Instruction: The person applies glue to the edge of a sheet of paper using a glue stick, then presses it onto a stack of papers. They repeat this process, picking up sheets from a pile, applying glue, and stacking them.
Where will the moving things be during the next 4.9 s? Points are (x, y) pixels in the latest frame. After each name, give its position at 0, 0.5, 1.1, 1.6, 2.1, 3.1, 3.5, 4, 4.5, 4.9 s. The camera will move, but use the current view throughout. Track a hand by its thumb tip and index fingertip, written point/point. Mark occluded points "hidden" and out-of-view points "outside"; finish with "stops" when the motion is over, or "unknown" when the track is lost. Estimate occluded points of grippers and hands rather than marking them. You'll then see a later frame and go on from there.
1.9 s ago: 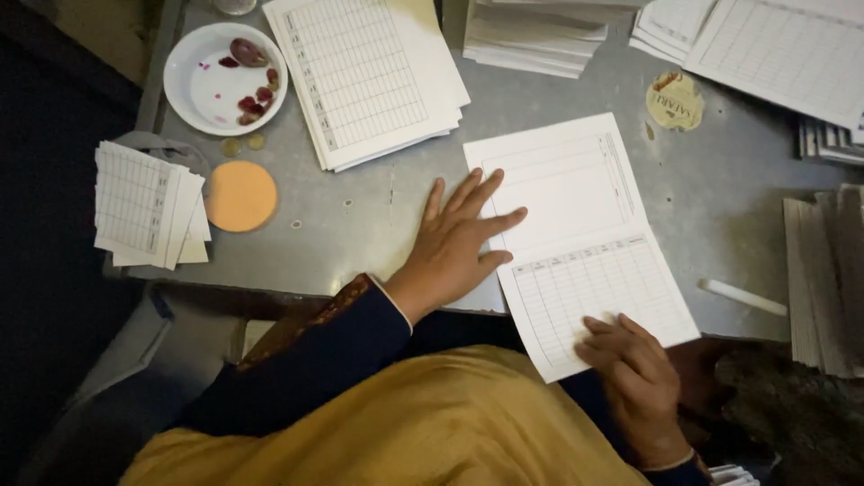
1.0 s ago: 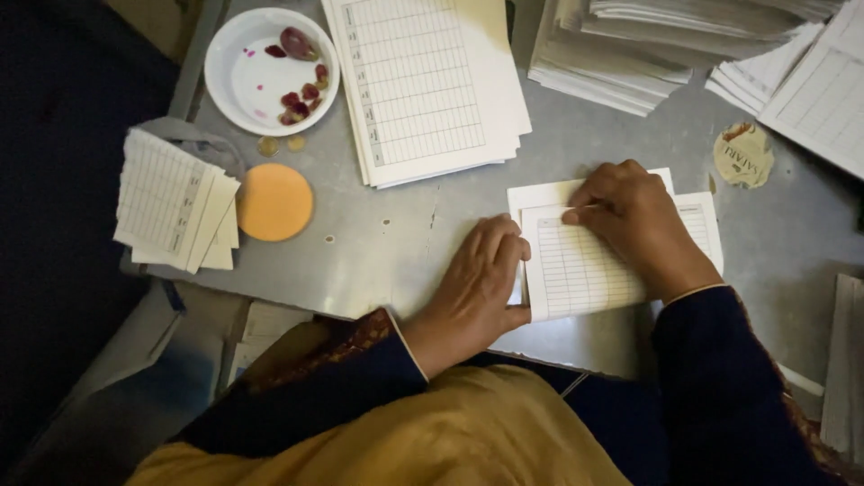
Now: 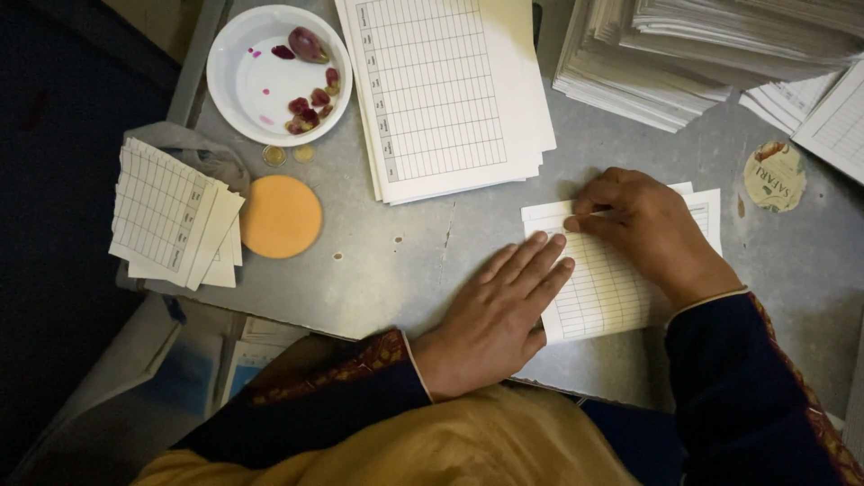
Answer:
white cylindrical stick: (823, 422) (823, 422) (823, 422) (823, 422) (793, 393) (621, 370) (669, 299) (750, 226) (802, 296) (803, 296)
folded printed form sheet: (618, 265) (616, 265) (609, 262) (607, 256) (619, 244) (630, 247) (635, 245) (632, 258) (581, 307) (467, 49)
left hand: (547, 332)/(572, 263) (546, 331)/(571, 262) (539, 329)/(573, 265) (584, 299)/(609, 281) (633, 315)/(671, 298) (654, 320)/(680, 278) (647, 366)/(682, 281) (653, 384)/(679, 291) (581, 390)/(594, 382) (359, 95)/(358, 81)
right hand: (572, 219)/(581, 225) (568, 221)/(577, 221) (646, 289)/(638, 276) (654, 294)/(648, 278) (779, 402)/(809, 375) (646, 390)/(647, 397) (684, 312)/(677, 318) (761, 243)/(770, 242) (825, 326)/(811, 336) (830, 331)/(843, 317)

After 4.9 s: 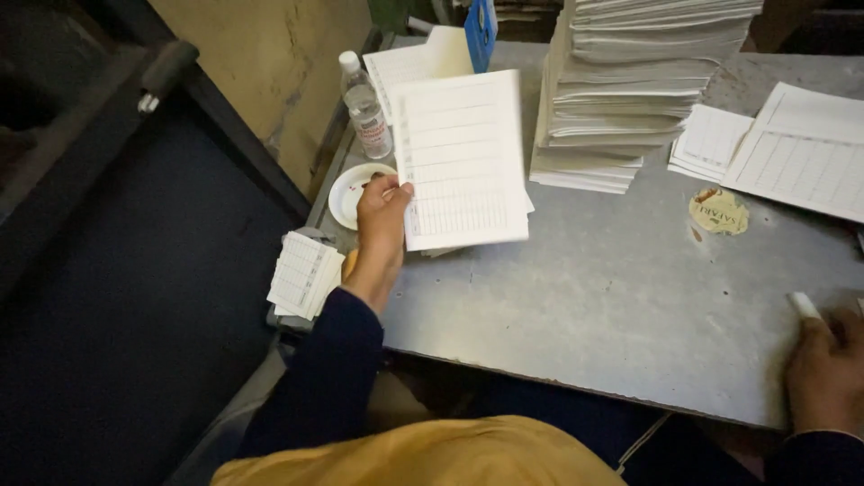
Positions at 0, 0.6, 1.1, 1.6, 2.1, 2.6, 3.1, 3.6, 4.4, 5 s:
white cylindrical stick: (806, 308) (817, 304) (821, 329) stops
folded printed form sheet: (462, 159) (467, 183) stops
folded printed form sheet: outside outside outside outside (745, 287) (675, 317) (613, 301) (612, 303) (616, 308) (617, 313)
left hand: (408, 186)/(407, 181) (427, 217)/(430, 211) (480, 240)/(489, 213) (522, 259)/(535, 233) (578, 300)/(599, 276) (569, 331)/(592, 308) (556, 317)/(551, 314) (565, 310)/(573, 280) (583, 330)/(589, 295) (573, 368)/(578, 362)
right hand: (814, 318)/(828, 309) (813, 327)/(821, 313) outside outside outside (793, 318)/(791, 291) (613, 342)/(607, 321) (608, 353)/(606, 321) (607, 364)/(613, 336) (662, 317)/(677, 284)

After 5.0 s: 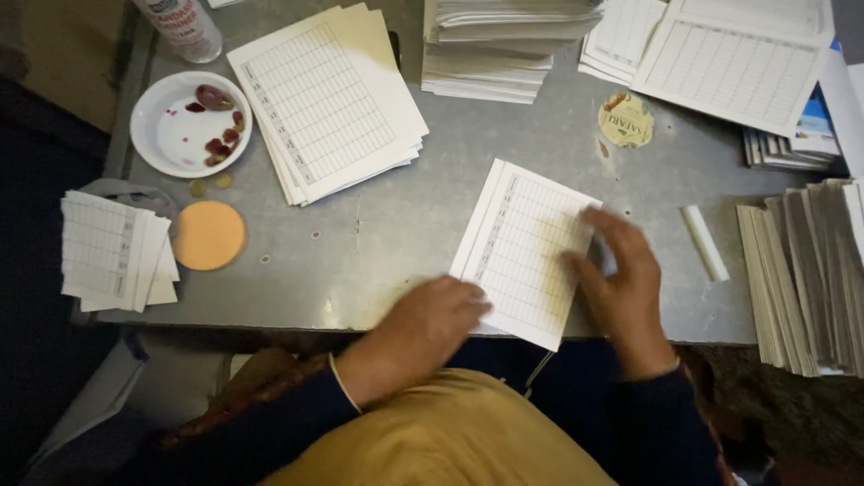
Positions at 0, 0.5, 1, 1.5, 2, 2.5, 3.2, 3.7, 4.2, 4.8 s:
left hand: (479, 324)/(484, 315) (482, 303)/(499, 272) (491, 311)/(508, 270) (494, 306)/(507, 268) (492, 303)/(503, 263) (471, 260)/(493, 238) (482, 266)/(498, 235) (493, 299)/(497, 256) (493, 297)/(499, 252) (494, 291)/(498, 248)
right hand: (569, 256)/(585, 218) (584, 275)/(609, 238) (501, 232)/(498, 206) (491, 228)/(490, 204) (494, 210)/(494, 202) (649, 261)/(647, 252) (685, 268)/(683, 256) (587, 210)/(584, 175) (503, 215)/(500, 199) (473, 214)/(482, 208)

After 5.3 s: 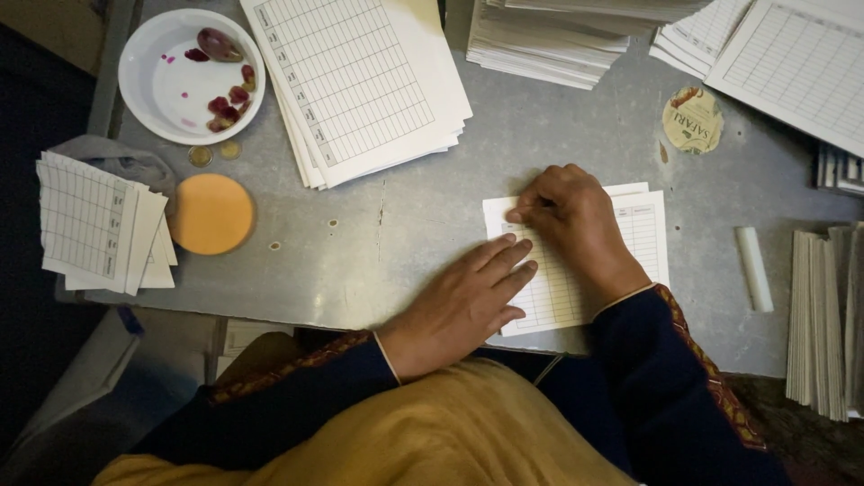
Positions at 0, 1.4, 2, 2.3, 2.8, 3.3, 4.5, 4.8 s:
white cylindrical stick: (753, 269) (739, 240) (621, 220) (572, 317) (622, 225) (695, 164) (754, 237) (758, 245)
folded printed form sheet: (575, 261) (587, 196) (584, 194) (584, 196) (584, 187) (585, 201) (344, 60) (349, 65)
left hand: (525, 312)/(537, 264) (565, 241)/(576, 218) (572, 234)/(575, 219) (572, 238)/(576, 220) (601, 297)/(605, 209) (604, 311)/(606, 217) (301, 115)/(306, 89) (319, 143)/(352, 135)
right hand: (509, 215)/(521, 209) (722, 249)/(751, 233) (630, 227)/(632, 217) (591, 328)/(587, 335) (637, 233)/(632, 238) (696, 169)/(704, 167) (761, 247)/(743, 264) unknown

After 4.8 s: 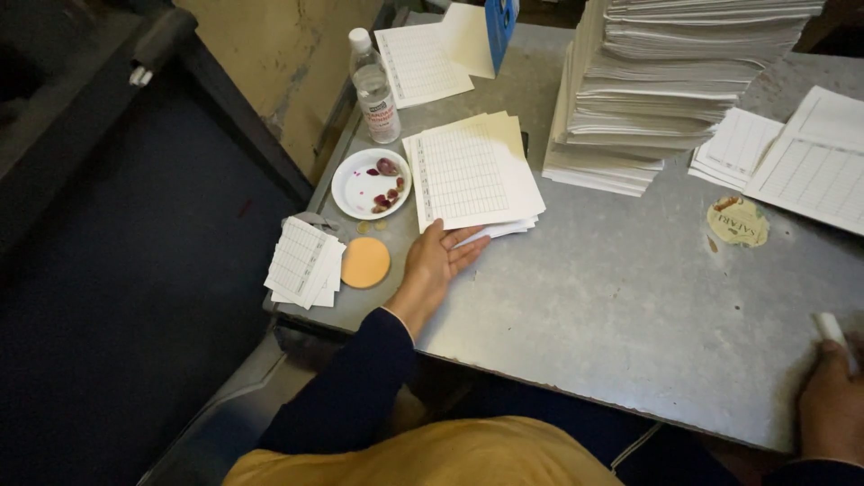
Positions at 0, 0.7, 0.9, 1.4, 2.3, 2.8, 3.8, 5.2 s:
folded printed form sheet: hidden outside outside outside outside outside outside (650, 284)
left hand: (438, 218)/(457, 217) (564, 330)/(575, 337) (618, 346)/(628, 351) (642, 363)/(649, 366) (641, 362)/(650, 365) (646, 362)/(653, 365) (591, 316)/(606, 311) (579, 341)/(581, 334)

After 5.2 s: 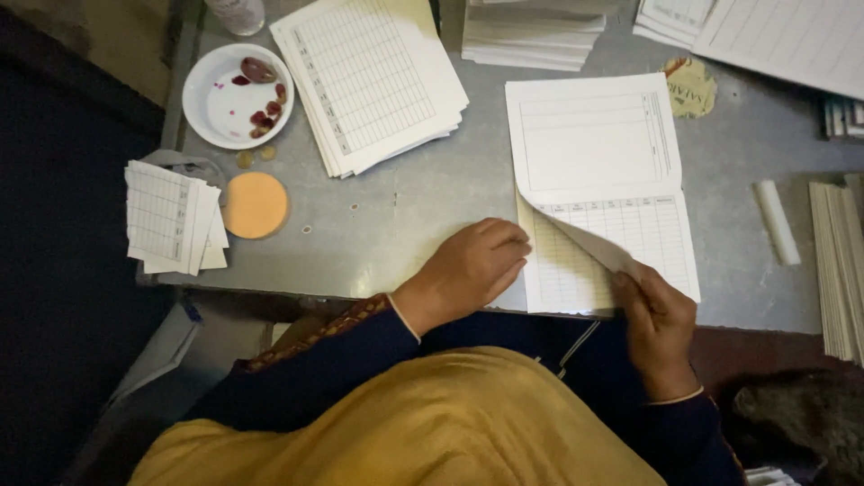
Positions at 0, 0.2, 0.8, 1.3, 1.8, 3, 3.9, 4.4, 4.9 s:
white cylindrical stick: (776, 221) (776, 221) (776, 221) (776, 221) (776, 221) (776, 221) (654, 94) (663, 164) (692, 306)
left hand: (524, 260)/(526, 252) (535, 257)/(544, 218) (547, 220)/(527, 211) (543, 212)/(523, 213) (545, 209)/(523, 210) (632, 230)/(643, 174) (635, 238)/(633, 166) stops
right hand: (622, 282)/(621, 261) (643, 281)/(640, 279) (560, 313)/(559, 271) (555, 310)/(558, 274) (554, 310)/(560, 274) (727, 243)/(746, 225) (669, 101)/(671, 93) (679, 164)/(679, 147) (724, 302)/(699, 297)

